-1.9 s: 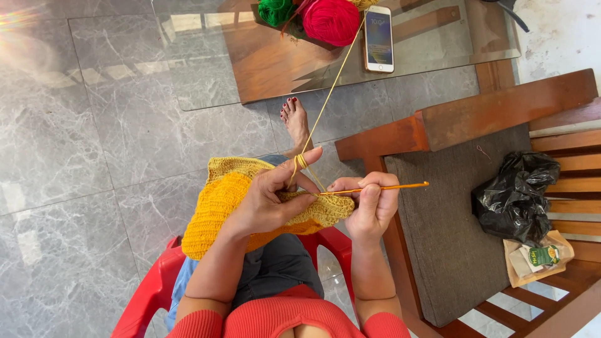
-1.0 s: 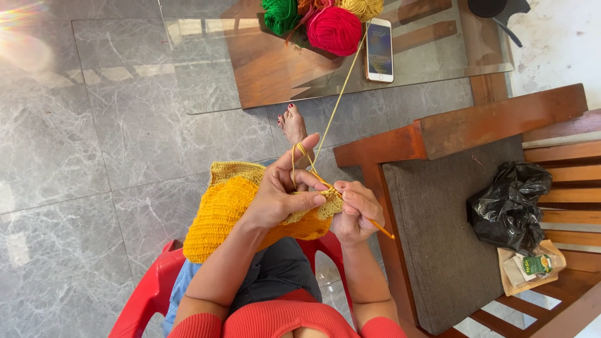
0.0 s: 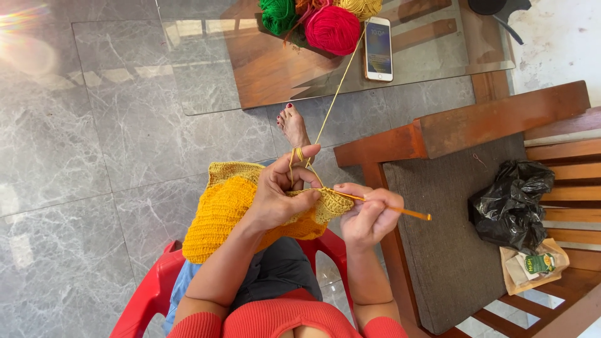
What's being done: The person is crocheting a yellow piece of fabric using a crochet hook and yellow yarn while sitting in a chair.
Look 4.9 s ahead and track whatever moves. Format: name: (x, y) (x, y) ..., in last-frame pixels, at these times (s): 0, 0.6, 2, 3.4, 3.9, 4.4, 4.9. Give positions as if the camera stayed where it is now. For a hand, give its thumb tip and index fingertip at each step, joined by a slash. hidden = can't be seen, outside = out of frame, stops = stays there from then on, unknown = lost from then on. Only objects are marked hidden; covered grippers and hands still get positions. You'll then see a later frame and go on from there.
orange crochet hook: (376, 203) (359, 200) (378, 205) (344, 218) (363, 198) (380, 210) (378, 215)
left hand: (322, 198)/(317, 146) (329, 196)/(317, 144) (328, 199)/(327, 162) (336, 207)/(305, 142) (329, 200)/(307, 136) (321, 215)/(324, 160) (322, 220)/(330, 165)
right hand: (384, 204)/(373, 200) (352, 198)/(345, 190) (377, 206)/(366, 199) (338, 217)/(340, 209) (364, 202)/(351, 191) (381, 213)/(366, 205) (377, 218)/(363, 211)

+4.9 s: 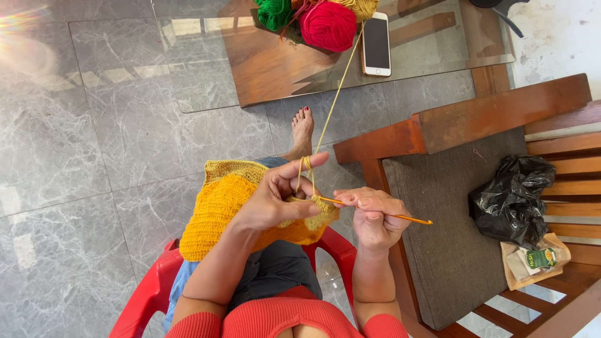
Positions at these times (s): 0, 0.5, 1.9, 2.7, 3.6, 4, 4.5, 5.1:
orange crochet hook: (376, 210) (374, 215) (367, 197) (368, 187) (362, 200) (362, 185) (346, 186) (362, 219)
left hand: (319, 216)/(327, 161) (310, 216)/(326, 167) (332, 204)/(328, 158) (318, 193)/(325, 178) (318, 190)/(313, 157) (315, 190)/(316, 173) (315, 188)/(313, 169) (322, 257)/(289, 151)
right hand: (374, 213)/(360, 206) (375, 220)/(363, 212) (370, 194)/(362, 192) (377, 184)/(365, 182) (360, 202)/(350, 193) (376, 185)/(359, 185) (348, 184)/(337, 181) (369, 218)/(356, 216)

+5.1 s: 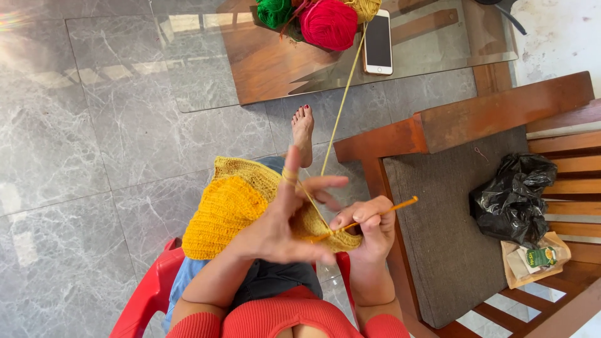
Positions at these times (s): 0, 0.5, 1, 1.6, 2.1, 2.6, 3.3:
orange crochet hook: (364, 220) (340, 213) (378, 212) (378, 197) (337, 193) (368, 204) (369, 217)
left hand: (325, 259)/(290, 152) (331, 207)/(288, 144) (324, 210)/(295, 134) (321, 207)/(316, 148) (329, 196)/(298, 136) (315, 192)/(302, 142) (300, 215)/(326, 178)
right hand: (372, 219)/(358, 217) (326, 211)/(330, 204) (380, 217)/(367, 208) (383, 200)/(367, 198) (332, 205)/(330, 190) (370, 210)/(357, 200) (372, 223)/(355, 216)

